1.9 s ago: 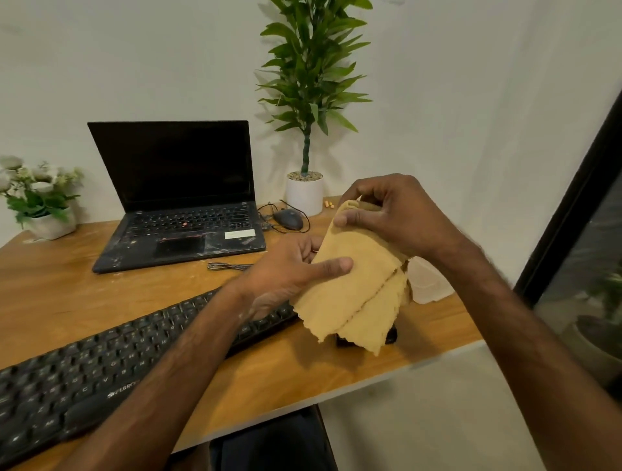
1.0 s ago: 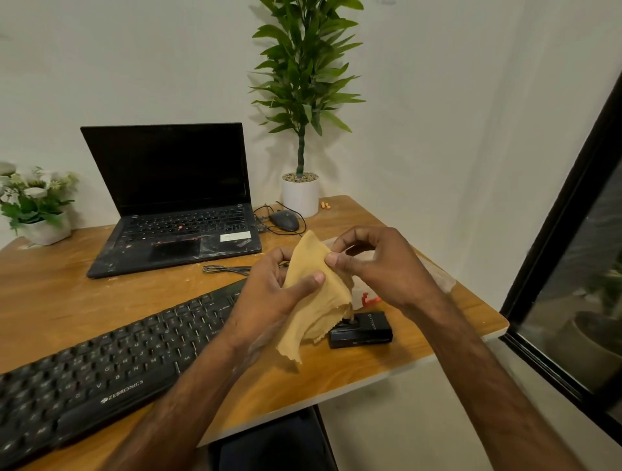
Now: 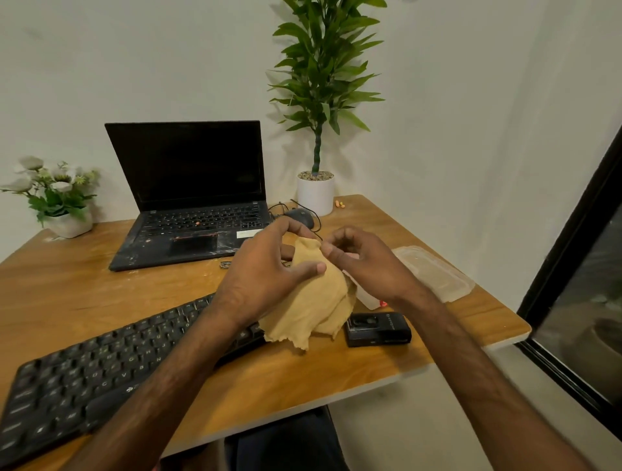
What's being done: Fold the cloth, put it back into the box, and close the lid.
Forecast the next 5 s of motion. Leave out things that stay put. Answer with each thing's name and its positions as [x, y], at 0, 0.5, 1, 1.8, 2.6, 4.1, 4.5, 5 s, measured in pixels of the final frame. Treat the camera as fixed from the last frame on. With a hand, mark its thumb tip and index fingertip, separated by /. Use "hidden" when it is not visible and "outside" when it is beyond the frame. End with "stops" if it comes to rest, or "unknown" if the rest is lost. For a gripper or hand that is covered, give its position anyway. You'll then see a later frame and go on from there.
yellow cloth: [309, 296] [311, 270] [343, 252] [351, 260] [361, 271] [352, 279] stops
small black device: [377, 329] [377, 329] [377, 329] [377, 329] [377, 329] [373, 269] [374, 282] [382, 293]
left hand: [328, 267]/[313, 237] [309, 252]/[284, 210] [317, 233]/[312, 194] [318, 216]/[332, 235] [357, 256]/[356, 235] [380, 324]/[388, 288] [372, 321]/[373, 277] [376, 328]/[373, 277]
right hand: [321, 245]/[321, 248] [331, 254]/[319, 255] [364, 247]/[369, 239] [391, 273]/[362, 256] [375, 269]/[372, 263] [361, 274]/[386, 252] [364, 290]/[381, 263] [436, 268]/[435, 253]

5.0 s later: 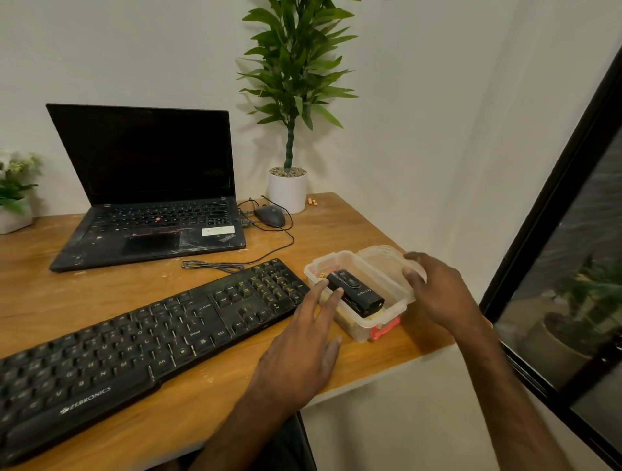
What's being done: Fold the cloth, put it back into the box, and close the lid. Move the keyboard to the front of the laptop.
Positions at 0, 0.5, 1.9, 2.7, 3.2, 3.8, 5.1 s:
clear plastic box with red latches: [357, 299] [355, 307] [356, 313] [345, 269] [313, 220] [308, 216] [313, 221]
translucent plastic lid: [394, 269] [417, 309] [352, 290] [344, 253] [313, 209] stops
black keyboard: [146, 345] [146, 345] [146, 345] [146, 345] [146, 345] [146, 345] [181, 330]
left hand: [347, 331]/[344, 278] [354, 334]/[336, 280] [356, 334]/[318, 273] [338, 278]/[335, 248] [308, 240]/[305, 208] [309, 236]/[303, 205] [35, 430]/outside
right hand: [407, 268]/[406, 253] [393, 355]/[401, 320] [380, 301]/[391, 279] [357, 273]/[352, 256] [323, 220]/[318, 216] [322, 215]/[316, 210] [263, 296]/[285, 267]

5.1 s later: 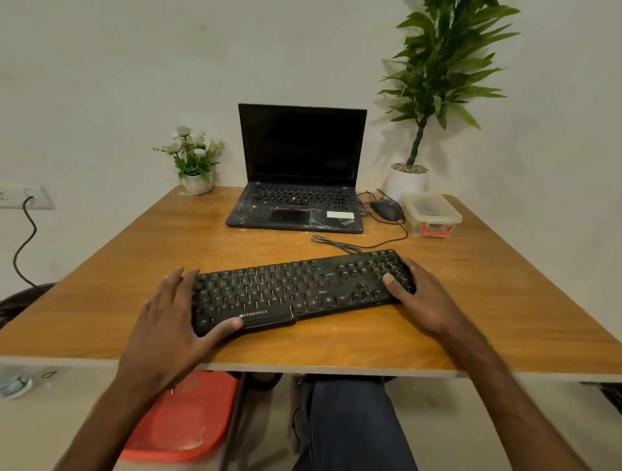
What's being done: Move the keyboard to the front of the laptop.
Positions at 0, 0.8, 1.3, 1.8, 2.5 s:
black keyboard: [303, 289] [293, 265] [300, 229] [294, 225] [293, 224]
left hand: [241, 318]/[194, 270] [233, 297]/[184, 236] [253, 243]/[215, 200] [251, 234]/[213, 198] [252, 233]/[214, 199]
right hand: [386, 274]/[401, 256] [367, 288]/[397, 243] [353, 244]/[385, 215] [337, 247]/[372, 206] [343, 233]/[371, 205]

